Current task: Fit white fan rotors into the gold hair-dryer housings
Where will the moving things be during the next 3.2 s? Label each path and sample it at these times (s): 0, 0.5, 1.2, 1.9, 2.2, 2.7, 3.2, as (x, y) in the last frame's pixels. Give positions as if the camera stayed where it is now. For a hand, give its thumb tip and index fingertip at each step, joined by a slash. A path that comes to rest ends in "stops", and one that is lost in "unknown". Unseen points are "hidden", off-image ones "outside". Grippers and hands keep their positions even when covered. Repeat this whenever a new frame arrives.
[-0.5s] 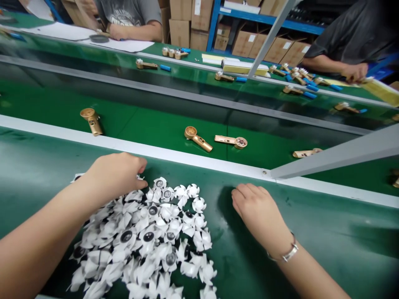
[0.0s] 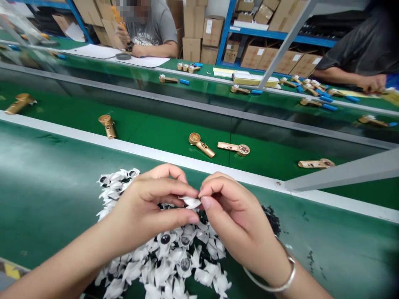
white fan rotor: (191, 202) (195, 210) (184, 198) (177, 188) (196, 208) (198, 213) (199, 213)
gold hair-dryer housing: (234, 148) (234, 148) (234, 148) (202, 200) (204, 233) (206, 240) (207, 235)
left hand: (194, 210)/(200, 197) (197, 225)/(190, 198) (189, 208)/(183, 188) (179, 200)/(178, 166) (192, 225)/(207, 189) (198, 228)/(209, 195) (195, 230)/(204, 198)
right hand: (206, 200)/(203, 206) (206, 208)/(204, 213) (205, 199)/(192, 187) (206, 197)/(204, 169) (204, 233)/(199, 183) (209, 239)/(206, 183) (208, 237)/(206, 183)

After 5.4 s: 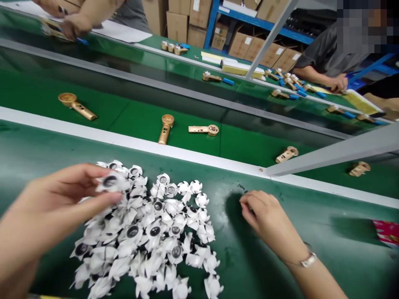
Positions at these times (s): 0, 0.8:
white fan rotor: (112, 183) (178, 230)
left hand: (127, 195)/(115, 183) (185, 263)/(171, 230)
right hand: (243, 204)/(240, 207) (191, 227)/(186, 237)

